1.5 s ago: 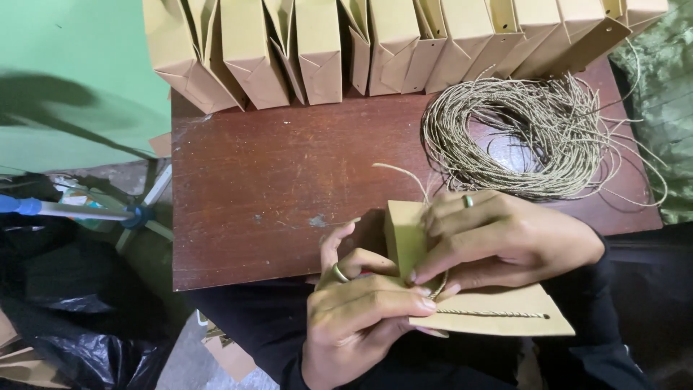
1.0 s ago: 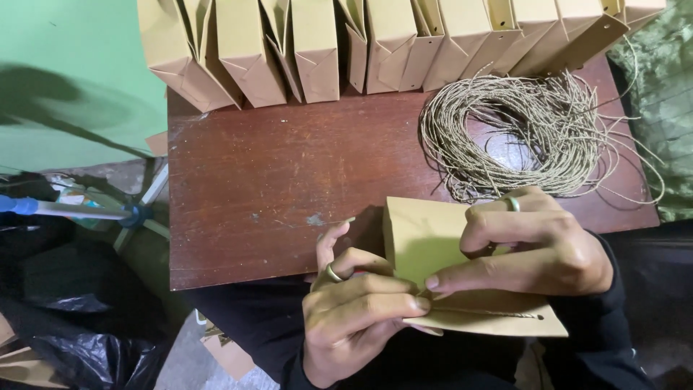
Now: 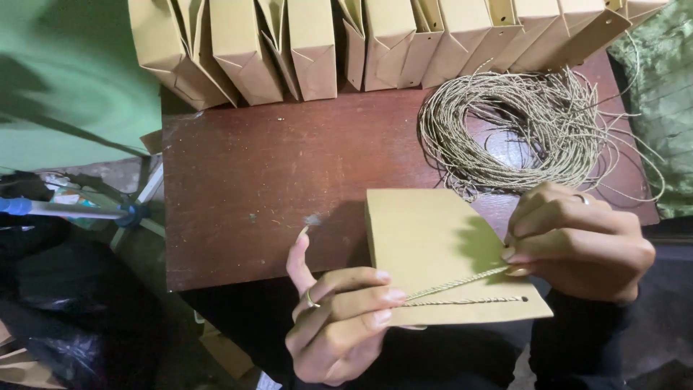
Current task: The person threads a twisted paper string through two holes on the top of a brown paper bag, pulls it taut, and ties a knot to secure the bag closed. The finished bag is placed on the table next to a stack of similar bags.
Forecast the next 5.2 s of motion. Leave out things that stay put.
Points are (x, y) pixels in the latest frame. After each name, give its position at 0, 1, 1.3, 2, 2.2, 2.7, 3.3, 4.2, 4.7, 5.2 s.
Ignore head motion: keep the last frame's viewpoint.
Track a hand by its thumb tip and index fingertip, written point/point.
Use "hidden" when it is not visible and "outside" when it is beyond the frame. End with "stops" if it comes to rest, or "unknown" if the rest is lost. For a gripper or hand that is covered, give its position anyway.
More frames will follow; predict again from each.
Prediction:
brown paper bag with window: (442, 258) (427, 251) (428, 249) (429, 241) (427, 241) (429, 241) (424, 235) (410, 216) stops
twisted paper string: (455, 286) (453, 283) (456, 282) (456, 282) (455, 280) (458, 276) (469, 278) (486, 256) (477, 257) (478, 251)
left hand: (380, 308)/(386, 319) (371, 309)/(375, 317) (391, 311)/(376, 316) (390, 314)/(376, 306) (381, 312)/(374, 304) (387, 318)/(379, 302) (398, 324)/(405, 323) (437, 315)/(424, 329) (423, 316)/(420, 329) (445, 312)/(423, 328)
right hand: (505, 266)/(505, 250) (538, 261)/(530, 251) (540, 261)/(529, 254) (544, 258)/(529, 257) (539, 255)/(525, 253) (534, 249)/(527, 250) (542, 237)/(539, 236) (538, 216)/(526, 232) (528, 207)/(517, 218) (525, 203)/(512, 216)

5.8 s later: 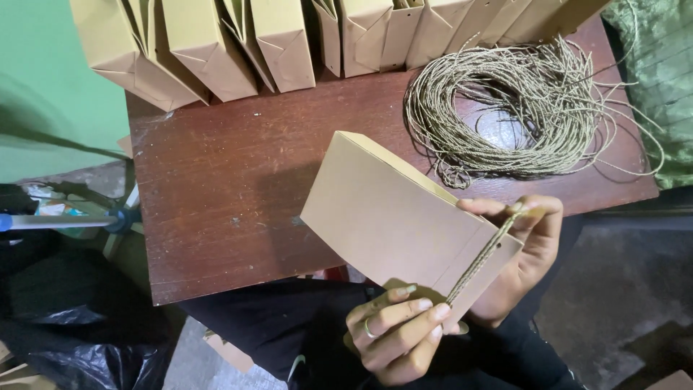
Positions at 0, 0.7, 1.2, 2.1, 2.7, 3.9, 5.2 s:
brown paper bag with window: (403, 225) (400, 233) (376, 223) (375, 232) (383, 260) (347, 194) (352, 176)
twisted paper string: (480, 259) (484, 284) (477, 308) (487, 310) (447, 319) (368, 267) (360, 245)
left hand: (453, 317)/(436, 327) (474, 335)/(441, 310) (488, 346)/(482, 263) (496, 342)/(488, 291) (443, 349)/(426, 318) (358, 277)/(356, 287) (341, 248)/(345, 245)
right hand: (537, 213)/(517, 218) (527, 254)/(520, 243) (509, 284)/(502, 271) (493, 323)/(521, 273) (479, 308)/(464, 289) (387, 251)/(390, 245) (375, 237)/(385, 240)

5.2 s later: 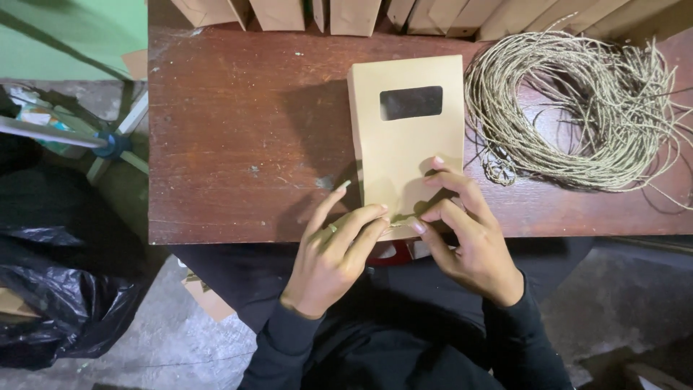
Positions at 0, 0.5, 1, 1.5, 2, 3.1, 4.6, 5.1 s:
twisted paper string: (400, 223) (406, 222) (411, 229) (411, 231) (412, 226) (419, 231) stops
left hand: (378, 222)/(383, 220) (389, 219)/(395, 224) (393, 220)/(400, 226) (397, 226)/(401, 227) (390, 225)/(401, 229) (390, 221)/(395, 234) (396, 222)/(400, 236) (397, 222)/(399, 234)
right hand: (418, 218)/(428, 224) (417, 215)/(432, 224) (424, 221)/(438, 231) (421, 224)/(441, 235) (422, 224)/(440, 235) (424, 235)/(439, 237) (430, 228)/(435, 226) (431, 221)/(433, 222)

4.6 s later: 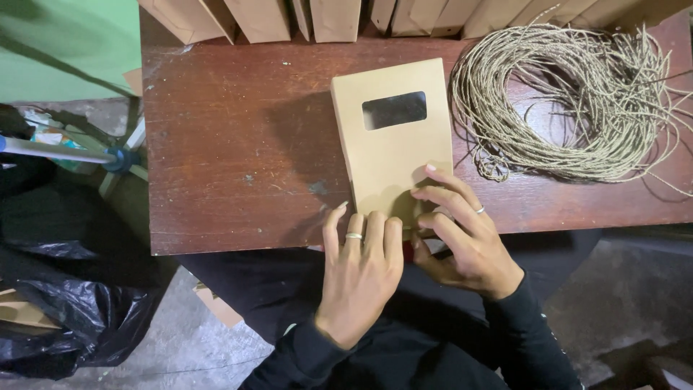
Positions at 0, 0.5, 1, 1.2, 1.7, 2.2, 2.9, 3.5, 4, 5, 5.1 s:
twisted paper string: (410, 229) (408, 227) (410, 225) (410, 224) (412, 220) (408, 215) (404, 217) (396, 231) (410, 243) (412, 230) (412, 230)
left hand: (384, 224)/(389, 237) (386, 223)/(389, 236) (386, 222)/(390, 235) (386, 222)/(390, 233) (382, 222)/(389, 230) (384, 228)/(392, 217) (387, 218)/(385, 224) (374, 228)/(375, 231) (401, 236)/(403, 241) (401, 226)/(406, 223) (402, 227)/(404, 221)
right hand: (419, 228)/(424, 226) (420, 221)/(422, 221) (423, 226)/(427, 227) (421, 225)/(426, 224) (423, 215)/(422, 215) (413, 216)/(422, 216) (408, 242)/(422, 218) (418, 230)/(418, 225) (419, 225)/(420, 220) stops

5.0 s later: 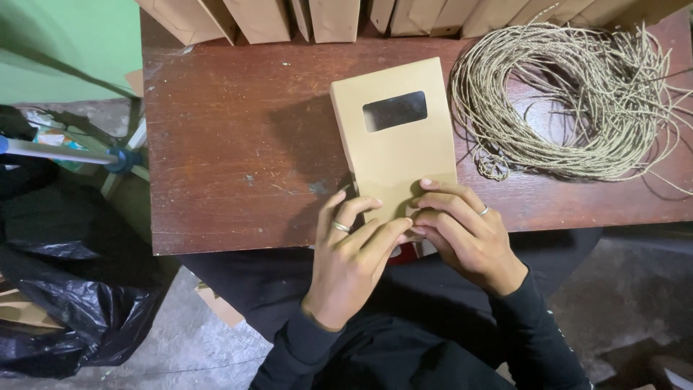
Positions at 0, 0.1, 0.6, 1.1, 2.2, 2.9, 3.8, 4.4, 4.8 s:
left hand: (401, 226)/(406, 223) (402, 227)/(405, 221) (398, 220)/(389, 239) (400, 220)/(390, 235) (401, 223)/(390, 238) (395, 225)/(401, 235) (396, 220)/(400, 237) (391, 224)/(398, 229) (394, 219)/(400, 228)
right hand: (417, 225)/(420, 218) (417, 224)/(420, 217) (418, 226)/(421, 219) (423, 231)/(419, 227) (420, 231)/(423, 225) (421, 229)/(433, 224) (434, 221)/(429, 212) stops

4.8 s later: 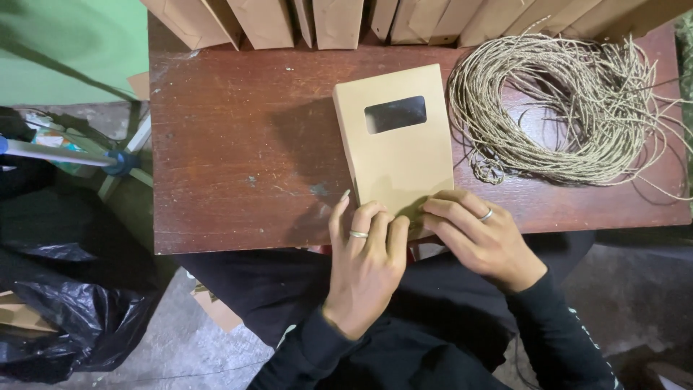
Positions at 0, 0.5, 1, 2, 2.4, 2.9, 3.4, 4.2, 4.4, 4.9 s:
brown paper bag with window: (396, 152) (396, 152) (396, 152) (400, 159) (399, 164) (397, 174) (409, 191) (407, 197) (407, 207) (403, 229)
twisted paper string: (416, 224) (416, 225) (416, 224) (406, 231) (407, 243) (403, 250) (395, 264) (398, 278) (435, 284) (434, 304)
left hand: (393, 219)/(399, 228) (395, 220)/(400, 230) (395, 219)/(398, 232) (390, 236)/(393, 242) (395, 236)/(396, 245) (389, 242)/(386, 251) (360, 253)/(363, 256) (370, 287)/(369, 257) (417, 327)/(415, 294) (415, 330)/(407, 320)
right hand: (434, 218)/(429, 215) (440, 217)/(428, 213) (430, 216)/(423, 212) (421, 241)/(411, 234) (411, 258)/(421, 237) (428, 253)/(427, 254) (432, 252)/(440, 257) (444, 262)/(448, 264) (462, 273)/(457, 270) (480, 287)/(464, 284)

